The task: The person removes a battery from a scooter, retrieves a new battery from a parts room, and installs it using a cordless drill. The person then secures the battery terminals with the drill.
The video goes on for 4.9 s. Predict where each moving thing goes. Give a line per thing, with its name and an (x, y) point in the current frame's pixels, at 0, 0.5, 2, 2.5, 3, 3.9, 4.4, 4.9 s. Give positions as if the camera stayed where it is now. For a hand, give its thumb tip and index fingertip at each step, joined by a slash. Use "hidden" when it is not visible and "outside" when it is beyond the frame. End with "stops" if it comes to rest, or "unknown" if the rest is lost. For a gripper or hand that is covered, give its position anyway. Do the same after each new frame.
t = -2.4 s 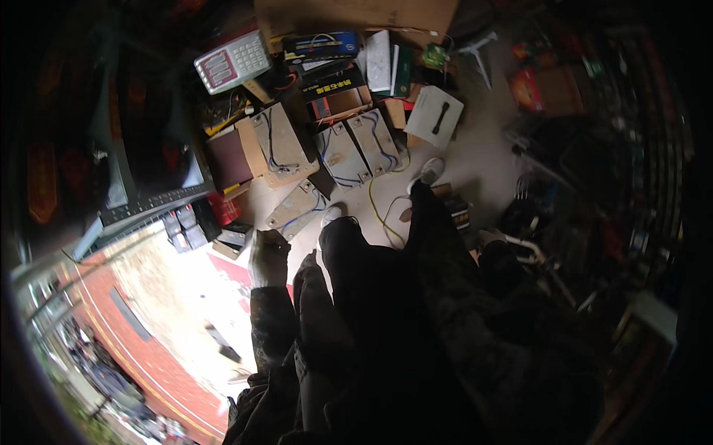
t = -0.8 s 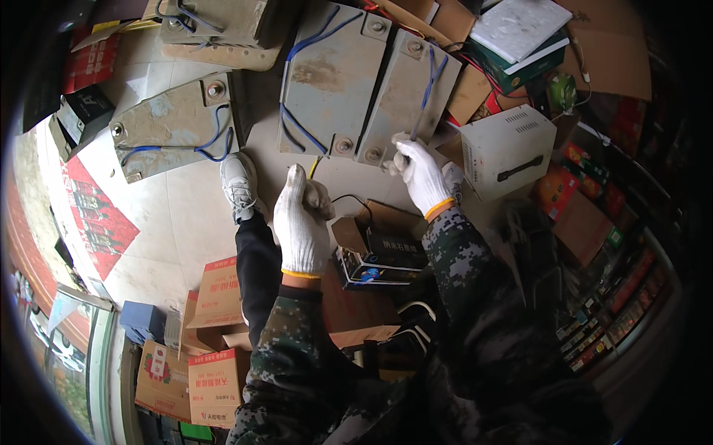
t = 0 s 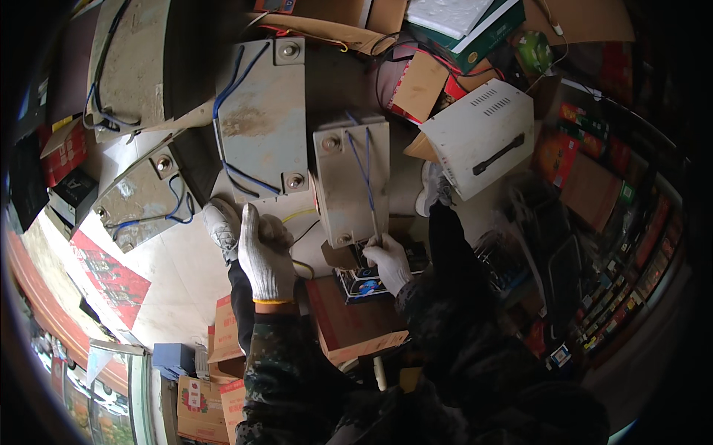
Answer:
stained grey battery with blue rope handle: (263, 120) (263, 120) (264, 109) (259, 132) (275, 188) (268, 195) stops
open black cardboard box with yellow lettering, holding an orange tester: (334, 17) (334, 17) (334, 17) (334, 17) (334, 17) (334, 17) (334, 17) outside
red and white cables: hidden hidden hidden hidden hidden (278, 55) (361, 131) (295, 96)
left hand: (248, 204)/(261, 234) (188, 207)/(206, 232) (132, 262)/(155, 285) (149, 269)/(173, 292) (157, 229)/(180, 250) (144, 226)/(161, 248) (165, 201)/(188, 225) (179, 196)/(199, 222)
right hand: (366, 247)/(370, 249) (275, 198)/(279, 173) (225, 212)/(229, 205) (236, 236)/(249, 236) (271, 289)/(278, 284) (240, 94)/(247, 78) (352, 126)/(352, 115) (338, 29)/(344, 27)

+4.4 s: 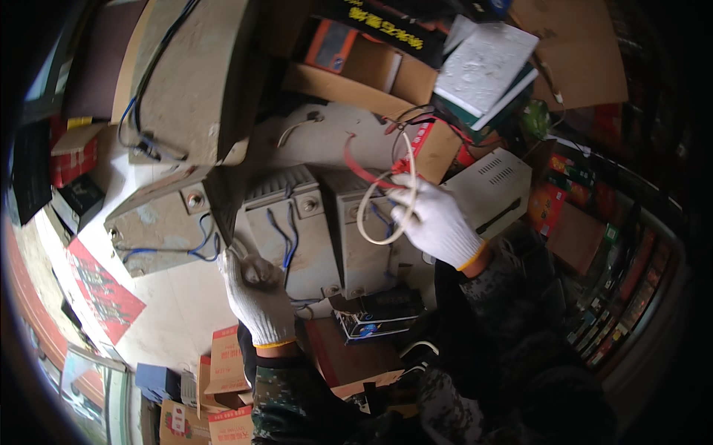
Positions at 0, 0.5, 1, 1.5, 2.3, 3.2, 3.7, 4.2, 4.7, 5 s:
open black cardboard box with yellow lettering, holding an orange tester: (368, 58) (361, 52) (350, 92) (358, 124) stops
red and white cables: (384, 195) (320, 151) (320, 151) hidden hidden hidden hidden hidden hidden hidden
left hand: (222, 253)/(245, 278) (236, 250)/(258, 276) (202, 269)/(220, 286) (217, 268)/(241, 293) (205, 242)/(223, 274) outside outside outside outside outside
right hand: (398, 205)/(397, 194) (375, 99)/(379, 97) (366, 153)/(370, 146) (371, 177)/(378, 155) (374, 108)/(374, 101) (499, 50)/(502, 59) (414, 42)/(411, 40) (381, 25)/(383, 33) (387, 19)/(382, 19) (452, 120)/(448, 113)

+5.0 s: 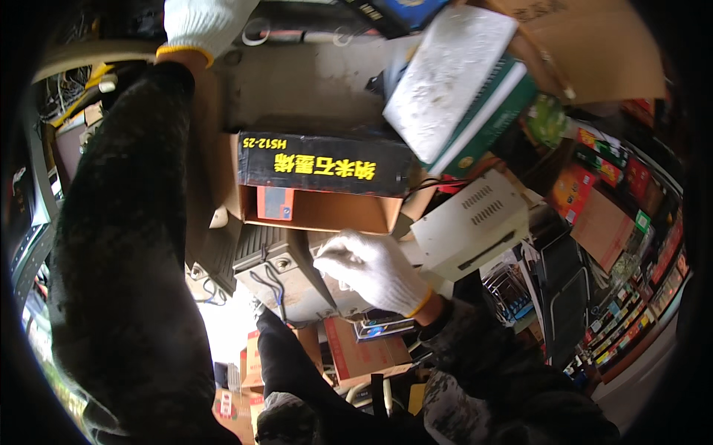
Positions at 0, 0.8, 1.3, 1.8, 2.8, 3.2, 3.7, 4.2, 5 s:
open black cardboard box with yellow lettering, holding an orange tester: (320, 184) (320, 184) (314, 187) (307, 183) (293, 195) (271, 250) (273, 231) (276, 225) (281, 173)
left hand: outside (302, 322)/(313, 335) (301, 337)/(307, 353) (293, 312)/(297, 331) (241, 318)/(255, 328) (253, 320)/(270, 328) (234, 329)/(249, 347) (232, 325)/(244, 344) (235, 324)/(247, 338)
right hand: (325, 261)/(323, 251) (354, 302)/(375, 271) (351, 199)/(356, 175) (326, 211)/(337, 204) (301, 207)/(305, 204) (276, 296)/(281, 277) (258, 217)/(272, 217) (291, 253)/(302, 225) (258, 184)/(266, 165)

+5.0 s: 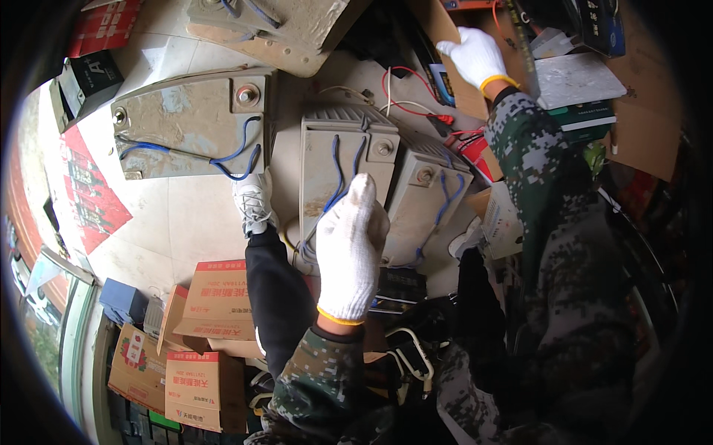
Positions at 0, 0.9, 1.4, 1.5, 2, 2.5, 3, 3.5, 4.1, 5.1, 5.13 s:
open black cardboard box with yellow lettering, holding an orange tester: (479, 50) (531, 102) stops
left hand: (361, 183)/(365, 225) (449, 191)/(441, 231) (426, 214)/(424, 248) (414, 222)/(423, 238) (425, 256)/(432, 248) outside unknown
right hand: (441, 43)/(452, 36) (504, 179)/(501, 162) (482, 218)/(484, 194) (476, 209)/(481, 183) (520, 265)/(525, 244) outside unknown

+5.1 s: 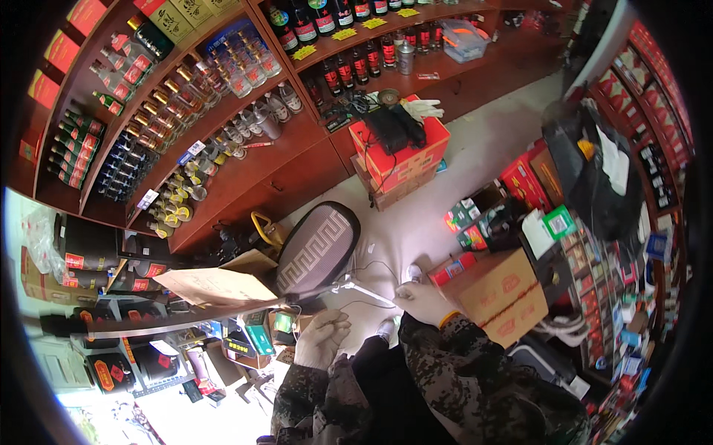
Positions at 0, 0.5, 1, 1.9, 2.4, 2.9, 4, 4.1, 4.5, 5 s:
left hand: (329, 322)/(338, 310) (371, 237)/(382, 235) (319, 375)/(323, 361) outside outside outside outside outside outside outside
right hand: (402, 295)/(405, 288) (445, 209)/(448, 212) (377, 319)/(376, 311) outside (265, 442)/(266, 437) outside (235, 433)/(235, 427) (235, 426)/(235, 421) (236, 420)/(239, 414) (228, 424)/(230, 419)

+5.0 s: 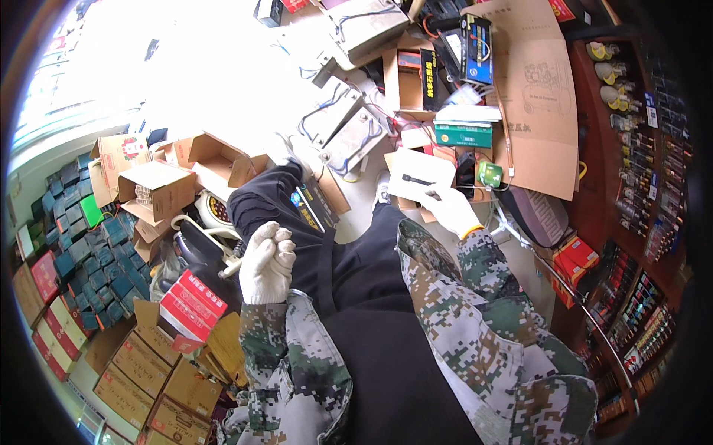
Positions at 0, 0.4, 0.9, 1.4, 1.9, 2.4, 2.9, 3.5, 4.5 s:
handful of small metal bolts: hidden hidden hidden hidden hidden (280, 69) (207, 67) (62, 123) hidden
left hand: (264, 241)/(269, 224) (190, 127)/(199, 120) (275, 65)/(282, 67) (271, 56)/(277, 59) (268, 56)/(273, 61) (271, 66)/(286, 64) (201, 70)/(209, 58) (59, 137)/(61, 118) (59, 179)/(58, 181)
right hand: (422, 199)/(424, 190) (329, 112)/(336, 107) (336, 58)/(340, 58) (345, 73)/(344, 71) (345, 63)/(349, 64) (292, 64)/(291, 59) (214, 68)/(221, 59) (90, 79)/(93, 74) (54, 132)/(54, 133)

